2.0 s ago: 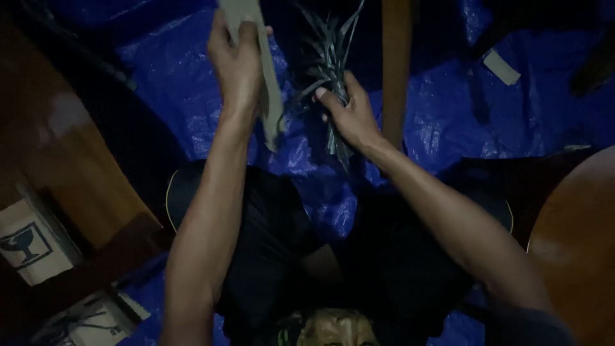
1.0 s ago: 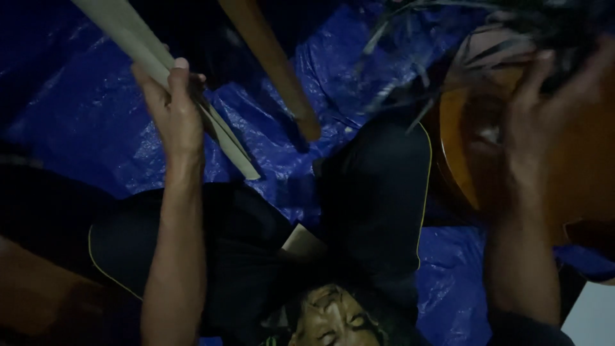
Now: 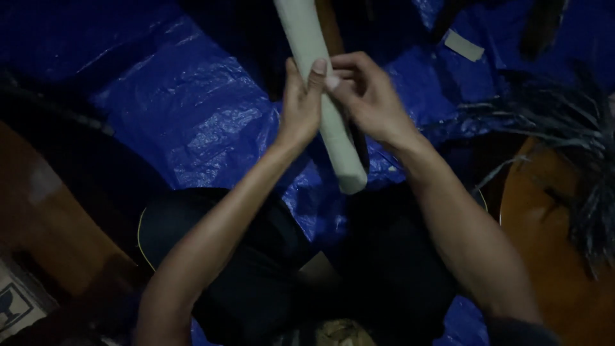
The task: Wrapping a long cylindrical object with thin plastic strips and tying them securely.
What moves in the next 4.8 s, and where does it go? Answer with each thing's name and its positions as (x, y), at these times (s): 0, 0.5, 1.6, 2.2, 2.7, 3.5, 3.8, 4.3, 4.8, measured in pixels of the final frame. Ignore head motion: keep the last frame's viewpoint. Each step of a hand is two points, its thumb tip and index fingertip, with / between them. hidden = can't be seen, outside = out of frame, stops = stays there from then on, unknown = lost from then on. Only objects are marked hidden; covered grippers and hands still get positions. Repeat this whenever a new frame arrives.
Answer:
long cardboard sleeve: (315, 69) (334, 61) (349, 71) (337, 70) (340, 81) (331, 73) (336, 73) stops
bundle of gray plastic strips: (572, 144) (572, 144) (572, 144) (572, 144) (585, 145) (417, 56) (408, 57) stops
left hand: (322, 64)/(321, 57) (327, 80)/(323, 79) (363, 49)/(330, 31) (351, 41)/(350, 39) (348, 35)/(347, 41) (346, 38)/(343, 29) (354, 38)/(346, 26) (358, 37)/(352, 47) (354, 36)/(350, 47)
right hand: (326, 81)/(330, 64) (358, 75)/(365, 68) (336, 97)/(356, 63) (376, 133)/(394, 103) (583, 154)/outside (417, 58)/(426, 34) (417, 61)/(430, 39) (414, 68)/(424, 54) (417, 69)/(424, 52)

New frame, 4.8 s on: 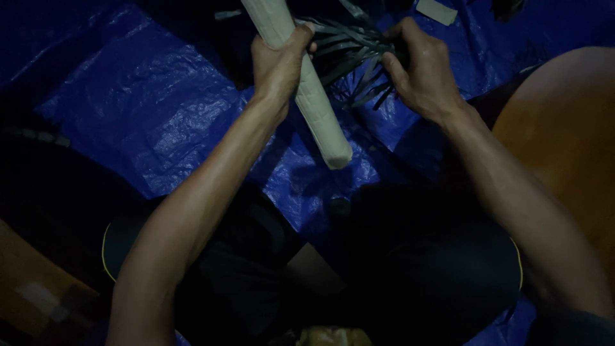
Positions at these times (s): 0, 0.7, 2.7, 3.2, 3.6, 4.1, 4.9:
long cardboard sleeve: (302, 71) (294, 67) (318, 78) (318, 70) (317, 75) (312, 78) (313, 93)
bundle of gray plastic strips: (373, 50) (406, 79) (594, 115) stops
single gray plastic strip: (322, 28) (341, 40) hidden hidden (231, 18) (267, 33) (276, 17)
left hand: (311, 28)/(309, 40) (299, 26)/(298, 31) (324, 40)/(308, 35) (318, 37)/(284, 21) (268, 13)/(281, 18) (277, 20)/(274, 19) (277, 36)/(271, 23)
right hand: (383, 57)/(388, 38) (433, 85)/(448, 69) outside/(318, 2) (295, 19)/outside (299, 24)/outside outside (292, 17)/(282, 5)

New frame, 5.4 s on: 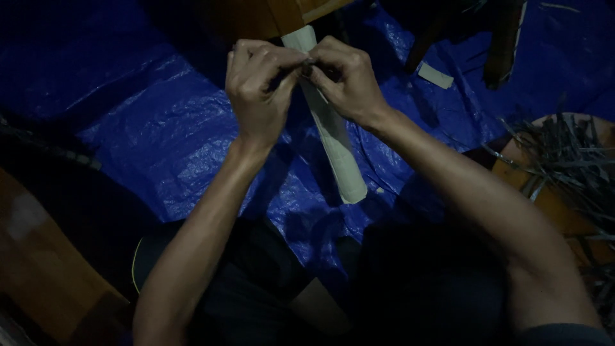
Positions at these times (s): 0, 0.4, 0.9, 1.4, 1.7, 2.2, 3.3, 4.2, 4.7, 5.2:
single gray plastic strip: (307, 63) (294, 63) (302, 68) (301, 64) (311, 60) (312, 55) (315, 58) (316, 51) (314, 47) (313, 55)
left hand: (304, 62)/(302, 57) (286, 44)/(288, 41) (294, 69)/(295, 67) (293, 58)/(302, 71) (273, 62)/(282, 62) (257, 44)/(273, 54) (300, 64)/(305, 65) (311, 60)/(310, 47) (309, 59)/(305, 53) (306, 58)/(291, 40)
right hand: (307, 71)/(304, 64) (301, 63)/(302, 65) (311, 72)/(313, 65) (315, 75)/(310, 67) (336, 55)/(336, 52) (343, 46)/(347, 51) (325, 42)/(325, 43) (322, 40)/(330, 40) (320, 60)/(319, 49) (323, 60)/(327, 53)

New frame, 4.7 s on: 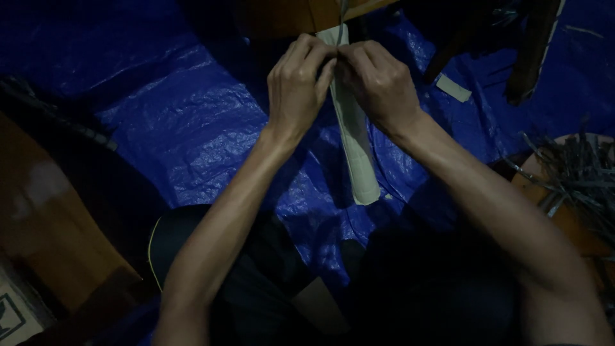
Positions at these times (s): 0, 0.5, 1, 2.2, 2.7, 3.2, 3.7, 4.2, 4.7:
single gray plastic strip: (339, 48) (337, 56) (339, 50) (337, 58) (335, 55) (337, 54) (334, 55) (346, 56) (354, 59)
left hand: (333, 60)/(330, 54) (331, 58)/(317, 39) (337, 73)/(330, 64) (332, 65)/(325, 68) (334, 65)/(324, 65) (331, 64)/(321, 57) (324, 64)/(315, 62) (330, 68)/(323, 59) (330, 73)/(329, 59)
right hand: (344, 61)/(345, 50) (347, 62)/(351, 55) (341, 52)/(347, 61) (353, 41)/(356, 45) (349, 38)/(356, 40) (351, 37)/(355, 42) (354, 38)/(361, 48) (372, 38)/(375, 42) outside

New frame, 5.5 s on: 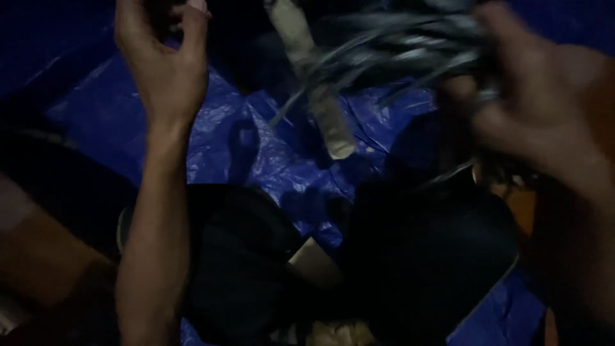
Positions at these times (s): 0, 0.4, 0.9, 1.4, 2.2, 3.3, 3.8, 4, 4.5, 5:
bundle of gray plastic strips: (447, 53) (250, 89) (269, 84) (259, 111) (277, 165) stops
single gray plastic strip: hidden (154, 21) (185, 16) (167, 50) (251, 26) (287, 13) (329, 20) (322, 16) (299, 17) (307, 21)
left hand: (195, 0)/outside (53, 3)/(68, 22) (153, 26)/(149, 13) (74, 8)/(91, 29) (226, 24)/(224, 13) (275, 19)/(274, 20) (284, 42)/(280, 50) (286, 39)/(284, 45) (307, 45)/(303, 41) (288, 6)/(281, 8)
right hand: (471, 92)/(471, 15) (268, 97)/(260, 74) (285, 87)/(286, 62) (279, 111)/(277, 95) (287, 39)/(282, 40) (358, 3)/outside (332, 19)/(318, 16) (325, 18)/(316, 12) (313, 21)/(310, 11) (311, 28)/(307, 30)

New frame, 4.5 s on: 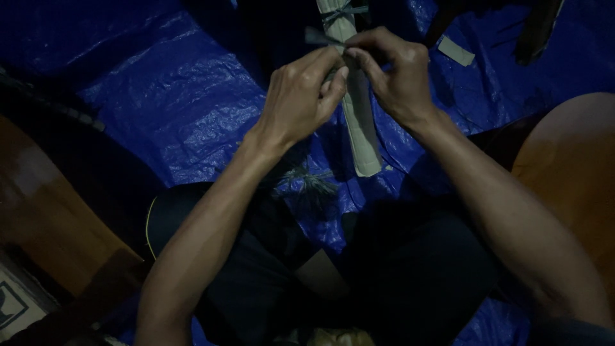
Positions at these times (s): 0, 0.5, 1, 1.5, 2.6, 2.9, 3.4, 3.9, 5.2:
single gray plastic strip: (341, 46) (349, 50) (352, 54) (349, 44) (348, 41) (341, 39) stops
left hand: (346, 71)/(342, 67) (338, 36)/(330, 37) (338, 52)/(336, 47) (339, 34)/(342, 59) (303, 39)/(306, 33) (309, 45)/(305, 21) (331, 53)/(323, 32) (308, 30)/(314, 23) (310, 42)/(312, 29)
right hand: (352, 50)/(351, 42) (350, 56)/(344, 57) (360, 55)/(354, 50) (354, 47)/(352, 41) (391, 24)/(391, 33) (365, 49)/(367, 19) (366, 39)/(364, 28) (374, 40)/(379, 44) (356, 42)/(359, 37)

